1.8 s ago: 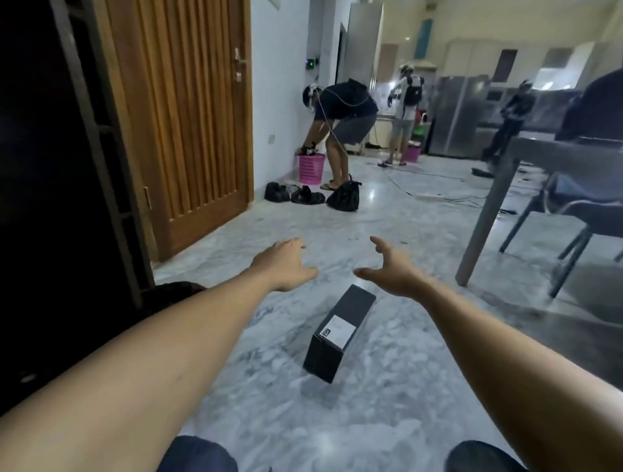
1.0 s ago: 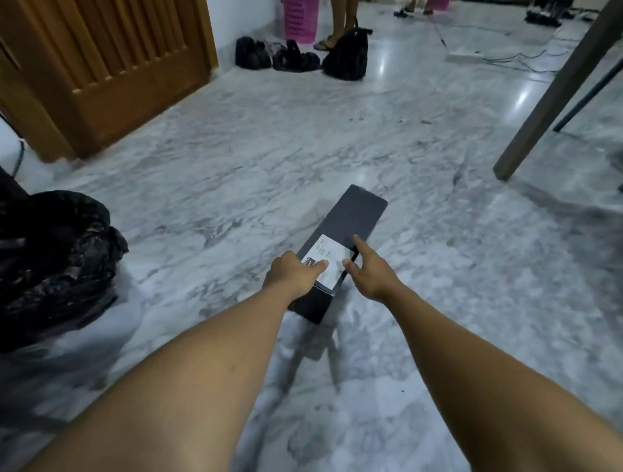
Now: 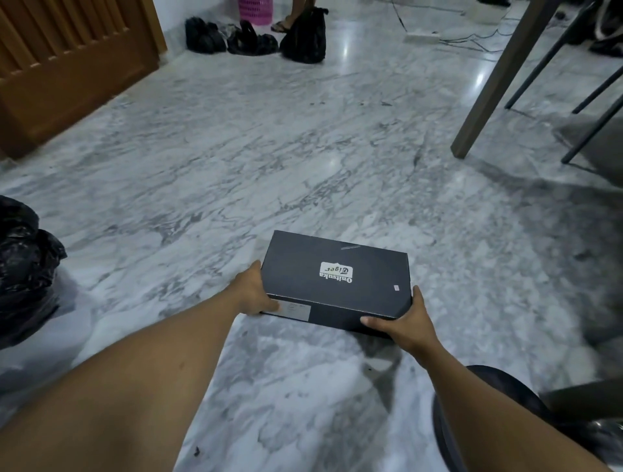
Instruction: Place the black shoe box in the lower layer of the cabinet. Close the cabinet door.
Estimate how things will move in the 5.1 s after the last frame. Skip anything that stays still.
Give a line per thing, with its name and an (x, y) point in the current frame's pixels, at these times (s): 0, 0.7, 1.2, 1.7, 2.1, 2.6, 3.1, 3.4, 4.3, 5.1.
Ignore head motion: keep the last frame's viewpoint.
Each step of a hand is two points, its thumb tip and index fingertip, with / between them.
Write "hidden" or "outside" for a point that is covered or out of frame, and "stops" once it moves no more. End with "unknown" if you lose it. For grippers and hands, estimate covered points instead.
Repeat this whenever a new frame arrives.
black shoe box: (336, 280) (320, 172) hidden hidden hidden hidden hidden hidden hidden hidden
left hand: (277, 308)/(272, 276) (235, 236)/(168, 91) unknown
right hand: (363, 322)/(393, 291) (394, 235)/(442, 167) unknown

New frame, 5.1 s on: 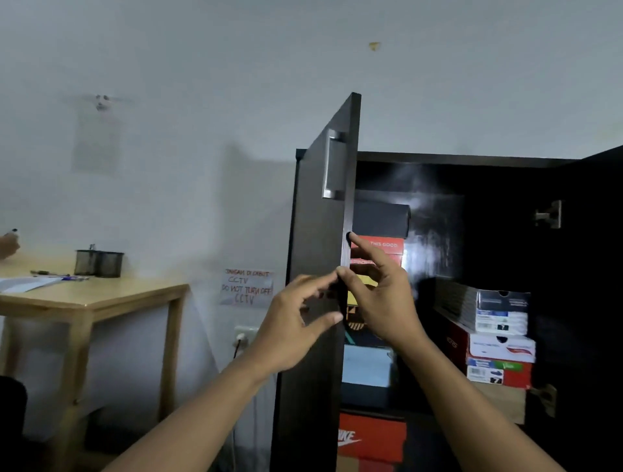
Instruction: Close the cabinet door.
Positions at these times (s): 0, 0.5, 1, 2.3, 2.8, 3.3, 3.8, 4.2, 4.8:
dark wooden cabinet door: (319, 302) (347, 304) (343, 300) (368, 286) stops
dark wooden cabinet door: (594, 311) (594, 311) (594, 311) outside (593, 334) (491, 319) (480, 315) (478, 333) outside
left hand: (341, 315)/(338, 268) (383, 326)/(383, 273) (371, 332)/(372, 288) outside outside (446, 295)/(448, 251) (419, 298)/(419, 266) (417, 315)/(416, 275) outside
right hand: (342, 270)/(349, 235) (418, 276)/(422, 246) (403, 307)/(413, 271) outside outside (442, 333)/(466, 295) (436, 336)/(442, 299) (438, 341)/(445, 307) outside

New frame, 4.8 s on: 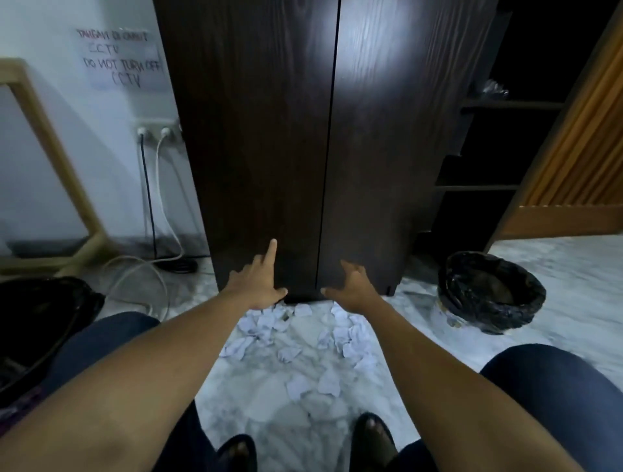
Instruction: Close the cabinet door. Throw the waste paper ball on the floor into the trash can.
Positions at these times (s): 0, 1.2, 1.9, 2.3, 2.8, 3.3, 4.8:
handful of crumpled white paper: (255, 329) (255, 329) (252, 352) (257, 350) (254, 356) stops
handful of crumpled white paper: (278, 323) (278, 323) (284, 352) stops
left hand: (287, 290)/(273, 237) (259, 347)/(228, 319) (266, 377)/(254, 356) (270, 361)/(245, 332) (271, 366)/(254, 344) (268, 365)/(248, 343) (254, 367)/(263, 353)
right hand: (323, 289)/(344, 261) (271, 339)/(279, 313) (281, 367)/(278, 334) (280, 405)/(283, 361) (277, 375)/(278, 334) (278, 376)/(265, 350) (281, 355)/(271, 349)

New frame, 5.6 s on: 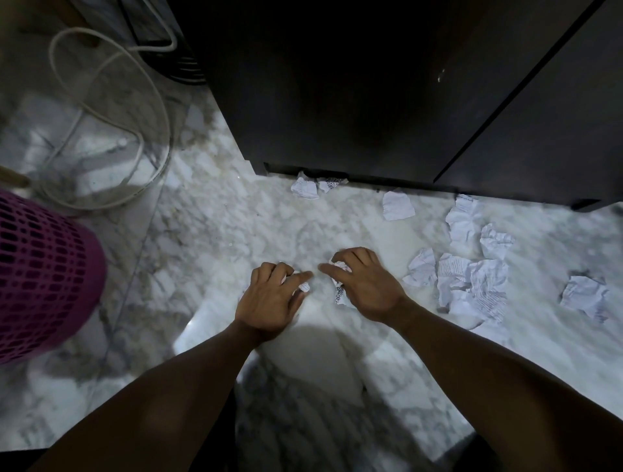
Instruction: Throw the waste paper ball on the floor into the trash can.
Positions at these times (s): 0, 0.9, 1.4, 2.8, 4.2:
handful of crumpled white paper: (286, 285) (276, 284) (283, 291) outside outside
handful of crumpled white paper: (346, 280) (347, 280) (346, 283) outside outside
left hand: (302, 289)/(305, 272) (289, 290)/(301, 276) (313, 289)/(292, 289) unknown
right hand: (349, 280)/(323, 261) (333, 287)/(330, 268) (342, 278)/(334, 273) unknown

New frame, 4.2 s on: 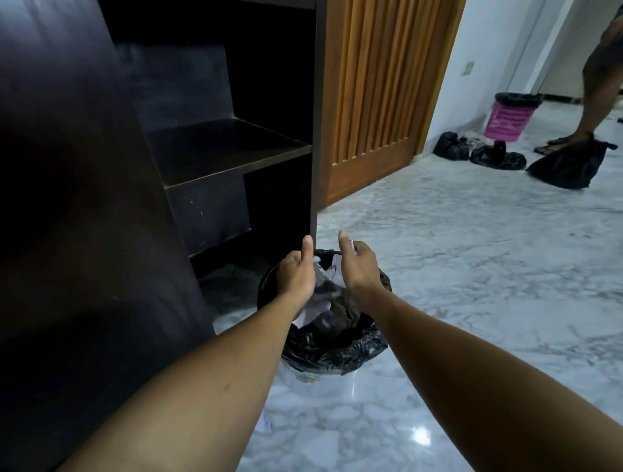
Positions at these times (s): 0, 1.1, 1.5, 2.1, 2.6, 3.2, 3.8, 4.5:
left hand: (307, 237)/(314, 267) (80, 288)/(73, 280) outside outside outside outside outside outside
right hand: (341, 232)/(345, 242) (178, 235)/(198, 282) outside outside outside outside (130, 471)/(150, 445) outside/(112, 462)

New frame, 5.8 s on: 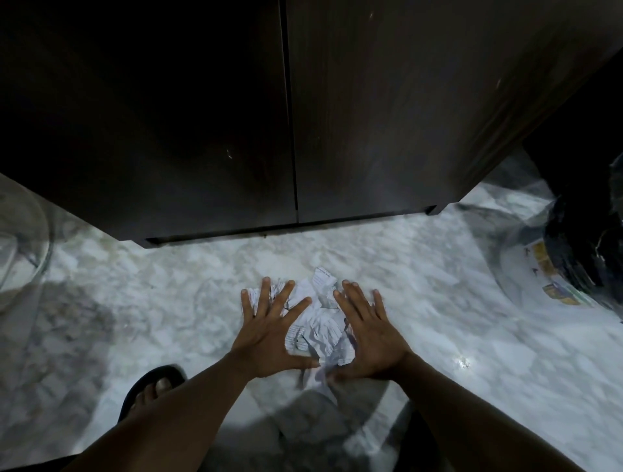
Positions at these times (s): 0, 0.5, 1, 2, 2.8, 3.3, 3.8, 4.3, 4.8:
pile of crumpled white paper scraps: (313, 323) (311, 319) (305, 309) (319, 312) (307, 307) (307, 310) (308, 315) (309, 320) (312, 311)
left hand: (318, 361)/(306, 295) (316, 344)/(307, 294) (318, 330)/(304, 299) (306, 326)/(299, 291) (307, 326)/(308, 315) (306, 324)/(303, 305) (307, 324)/(300, 298) (309, 320)/(295, 315) (296, 316)/(301, 302)
right hand: (325, 375)/(336, 291) (310, 368)/(319, 304) (316, 350)/(304, 282) (341, 350)/(339, 277) (318, 322)/(320, 289) (320, 317)/(320, 291) (322, 319)/(319, 299) (316, 330)/(316, 309) (328, 314)/(320, 299)

